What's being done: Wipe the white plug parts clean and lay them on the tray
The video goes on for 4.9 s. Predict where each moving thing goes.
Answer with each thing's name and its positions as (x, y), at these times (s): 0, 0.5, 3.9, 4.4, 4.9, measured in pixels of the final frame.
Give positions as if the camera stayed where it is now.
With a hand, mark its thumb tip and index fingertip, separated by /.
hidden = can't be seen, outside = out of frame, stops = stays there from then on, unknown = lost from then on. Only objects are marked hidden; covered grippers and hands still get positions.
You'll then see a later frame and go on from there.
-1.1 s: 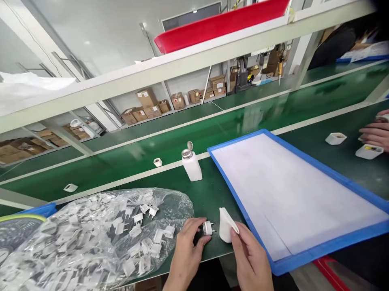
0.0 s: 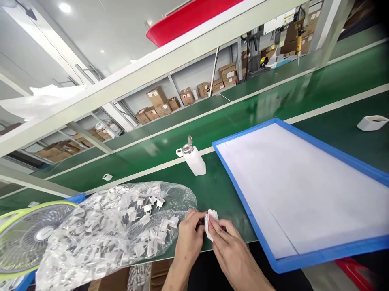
white wiping cloth: (211, 222) (217, 226) hidden hidden (233, 243)
white plug part: (205, 220) (211, 231) (279, 186) stops
white plug part: hidden hidden hidden (148, 204) (213, 218)
left hand: (199, 226)/(211, 218) (207, 241)/(213, 226) (267, 201)/(263, 179) (159, 208)/(163, 206) (210, 225)/(213, 214)
right hand: (217, 237)/(202, 219) (226, 246)/(212, 228) unknown

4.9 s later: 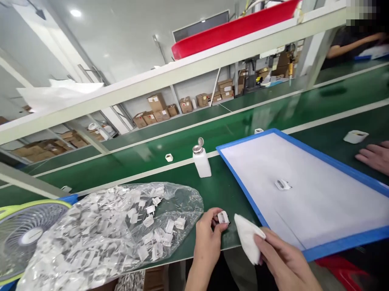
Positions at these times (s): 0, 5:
white plug part: (222, 217) (251, 172)
left hand: (220, 224)/(222, 213) (158, 206)/(158, 202)
right hand: (253, 232)/(245, 237) (261, 241)/(257, 234)

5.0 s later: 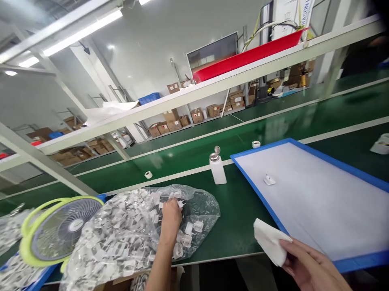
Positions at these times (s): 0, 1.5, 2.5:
white wiping cloth: (270, 241) (236, 224) (233, 237)
white plug part: (179, 205) (232, 230) (223, 226)
left hand: (178, 209)/(178, 205) (225, 235)/(238, 226) (227, 229)/(229, 224)
right hand: (281, 242)/(277, 238) (241, 233)/(235, 241) (237, 254)/(224, 244)

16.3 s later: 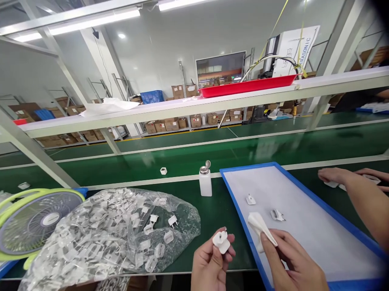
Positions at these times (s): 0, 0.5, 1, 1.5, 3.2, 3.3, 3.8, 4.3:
white dispenser bottle with metal cap: (205, 182) (205, 182) (205, 182) (206, 183) (216, 184) (216, 185) (216, 189) (210, 182)
white wiping cloth: hidden (268, 236) (319, 255) (272, 242) (232, 199) (231, 199) (235, 200) (240, 203)
white plug part: (221, 241) (240, 229) (286, 218) hidden hidden hidden hidden hidden
left hand: (219, 243)/(222, 232) (241, 231)/(237, 225) (290, 223)/(285, 203) (208, 191)/(197, 181) (209, 187)/(224, 176) (209, 187)/(223, 176) (209, 196)/(219, 180) (216, 185)/(209, 174)

